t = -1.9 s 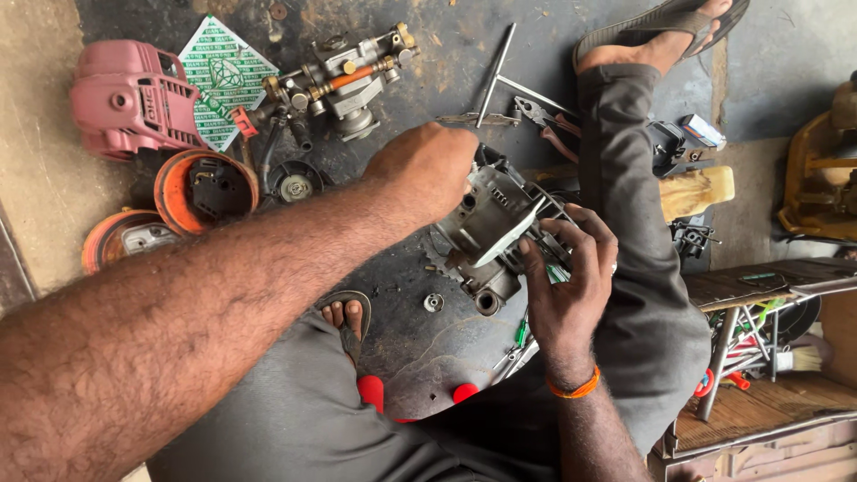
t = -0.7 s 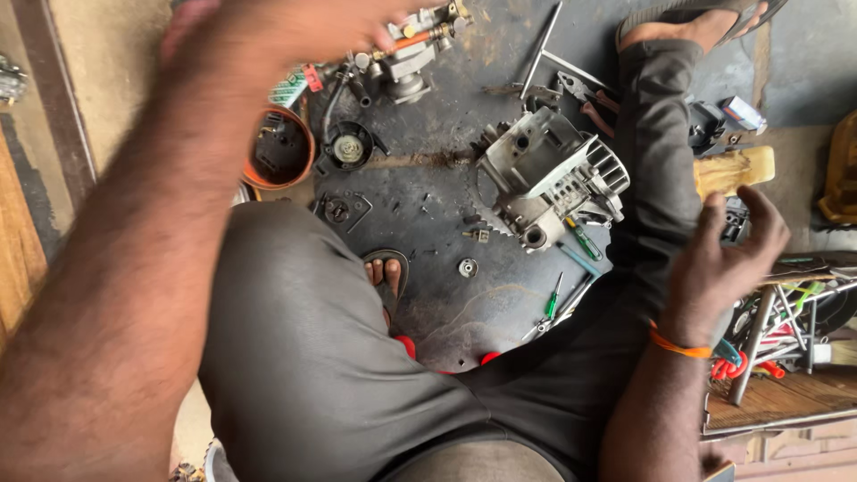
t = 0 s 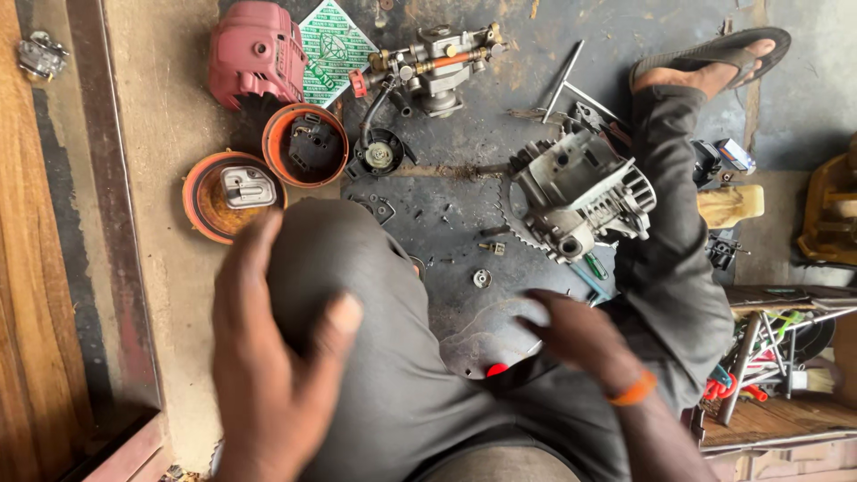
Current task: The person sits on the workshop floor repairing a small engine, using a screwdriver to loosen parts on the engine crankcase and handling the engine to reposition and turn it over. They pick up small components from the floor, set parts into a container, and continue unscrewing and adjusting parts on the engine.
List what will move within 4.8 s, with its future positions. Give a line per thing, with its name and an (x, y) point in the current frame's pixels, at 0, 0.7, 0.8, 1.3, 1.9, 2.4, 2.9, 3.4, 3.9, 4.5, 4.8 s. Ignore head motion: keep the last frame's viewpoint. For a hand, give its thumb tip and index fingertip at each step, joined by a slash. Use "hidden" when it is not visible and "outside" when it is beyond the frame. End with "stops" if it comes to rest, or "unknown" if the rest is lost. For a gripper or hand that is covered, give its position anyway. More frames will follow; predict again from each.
small metal bolt: hidden hidden hidden (493, 271) (578, 279) (698, 289) hidden hidden hidden hidden hidden
left hand: (345, 293)/(268, 217) (332, 309)/(246, 231) (338, 306)/(256, 225) (372, 267)/(318, 208) (702, 141)/(668, 112) (672, 269)/(693, 280) (726, 147)/(709, 83) (742, 115)/(690, 44) (750, 106)/(693, 40) (711, 183)/(704, 138) outside
right hand: (523, 320)/(531, 296) (451, 229)/(450, 219) (450, 237)/(450, 233) (507, 278)/(499, 266) (624, 238)/(634, 218) (679, 294)/(721, 289) (617, 237)/(626, 225) (607, 225)/(619, 208) (595, 227)/(617, 204) (602, 227)/(608, 216) (594, 211)/(603, 210)

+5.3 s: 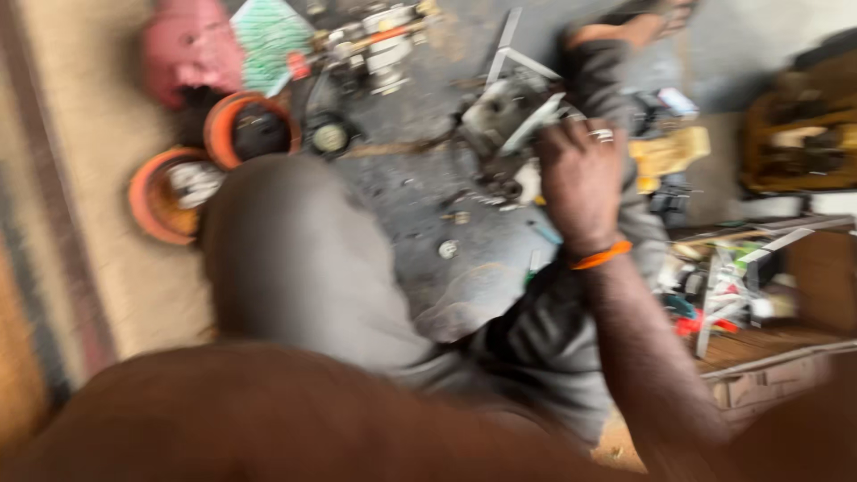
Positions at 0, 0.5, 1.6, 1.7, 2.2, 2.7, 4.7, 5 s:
left hand: outside (551, 127)/(547, 122) (537, 139)/(527, 124) (542, 134)/(533, 122) (538, 135)/(524, 121) (533, 137)/(524, 123) (333, 9)/outside (328, 130)/(318, 132)
right hand: (542, 147)/(546, 143) (571, 138)/(574, 121) (547, 157)/(555, 142) (549, 158)/(556, 143) (538, 159)/(552, 138) (536, 162)/(553, 137) (560, 341)/(554, 329) (606, 368)/(599, 343)

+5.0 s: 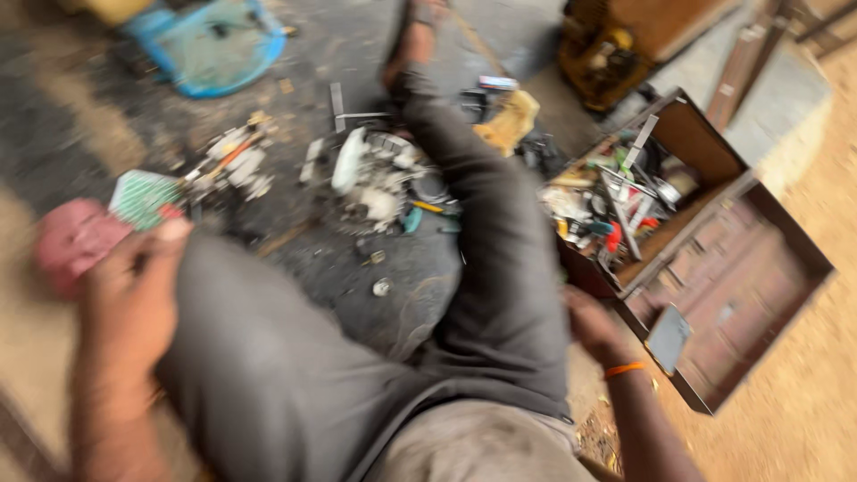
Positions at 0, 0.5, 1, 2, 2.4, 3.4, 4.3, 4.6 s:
teal T-handle screwdriver: (412, 221) (412, 221) (412, 221) (435, 193) (444, 182) (451, 93) (292, 92) (294, 93)
left hand: (168, 234)/(173, 241) (128, 259)/(166, 254) (163, 295)/(193, 286) (139, 267)/(155, 259) (17, 196)/(18, 178) (286, 128)/(263, 94) (371, 154)/(362, 154) (371, 152)/(364, 152)
right hand: (556, 305)/(543, 289) (570, 310)/(558, 296) (498, 275)/(491, 264) (425, 217)/(429, 209) (442, 193)/(443, 187) (480, 111)/(472, 106) (348, 120)/(327, 94) (352, 121)/(324, 91)

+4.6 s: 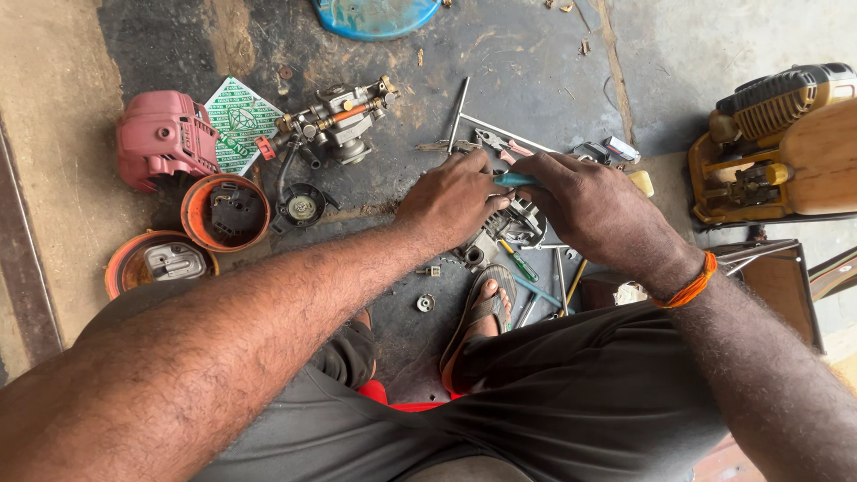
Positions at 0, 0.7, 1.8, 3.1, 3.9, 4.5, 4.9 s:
grey metal engine crankcase with cylinder: (490, 221) (489, 222) (486, 211) (471, 203) (475, 213) stops
teal T-handle screwdriver: (512, 179) (506, 198) (522, 181) (503, 192) (510, 208) (520, 215) (499, 181)
left hand: (505, 211)/(493, 202) (483, 206)/(480, 201) (511, 170)/(491, 130) (463, 163)/(450, 116) (487, 183)/(470, 135) (475, 199)/(466, 139) (480, 181)/(466, 134)
right hand: (525, 200)/(512, 155) (521, 212)/(488, 182) (503, 197)/(504, 157) (483, 210)/(488, 167) (496, 226)/(507, 192) (517, 230)/(483, 183) (488, 200)/(518, 216)

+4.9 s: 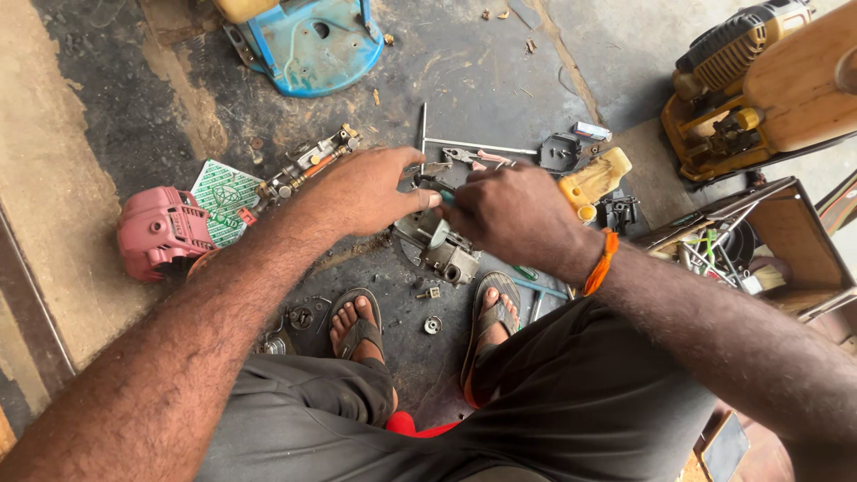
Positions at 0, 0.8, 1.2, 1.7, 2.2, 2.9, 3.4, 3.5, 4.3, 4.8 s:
teal T-handle screwdriver: (449, 198) (446, 189) (461, 224) (461, 231) (462, 228) (463, 226) (449, 202) (449, 203) (451, 218) (441, 233)
left hand: (435, 202)/(416, 160) (428, 182)/(406, 150) (431, 184)/(407, 151) (427, 199)/(404, 152) (430, 184)/(405, 148) (426, 183)/(400, 147) (427, 179)/(402, 148) (427, 172)/(403, 146) (423, 178)/(396, 143) (421, 185)/(396, 152)
right hand: (446, 217)/(482, 224) (455, 209)/(487, 218) (463, 241)/(463, 205) (470, 239)/(429, 212) (445, 206)/(474, 207) (449, 205)/(473, 201) (439, 215)/(441, 184) (447, 214)/(447, 184) (463, 239)/(427, 219) (440, 237)/(433, 196)

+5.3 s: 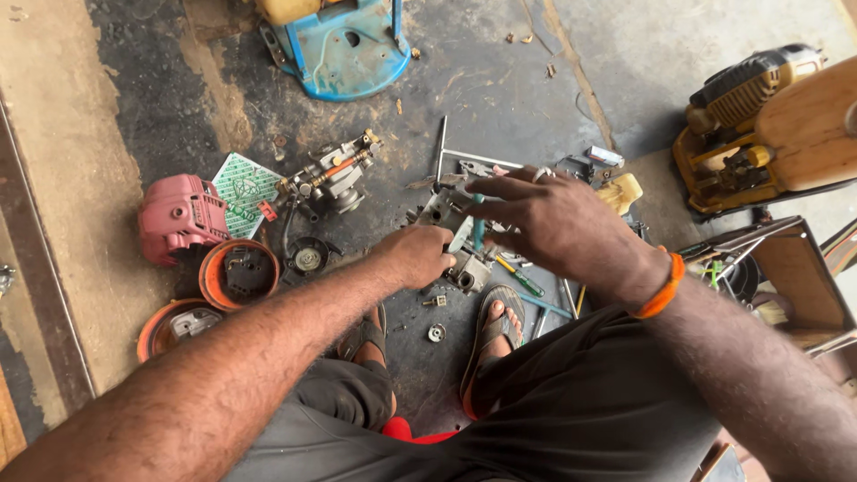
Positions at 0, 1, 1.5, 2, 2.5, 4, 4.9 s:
left hand: (455, 259)/(447, 247) (450, 258)/(445, 256) (450, 254)/(447, 251) (449, 255)/(446, 258) (451, 254)/(448, 254) (457, 198)/(438, 187) (444, 196)/(435, 192)
right hand: (483, 247)/(459, 205) (483, 248)/(463, 214) (480, 247)/(469, 211) (459, 242)/(460, 201) (498, 240)/(454, 210) (488, 246)/(485, 215) (475, 234)/(479, 209)

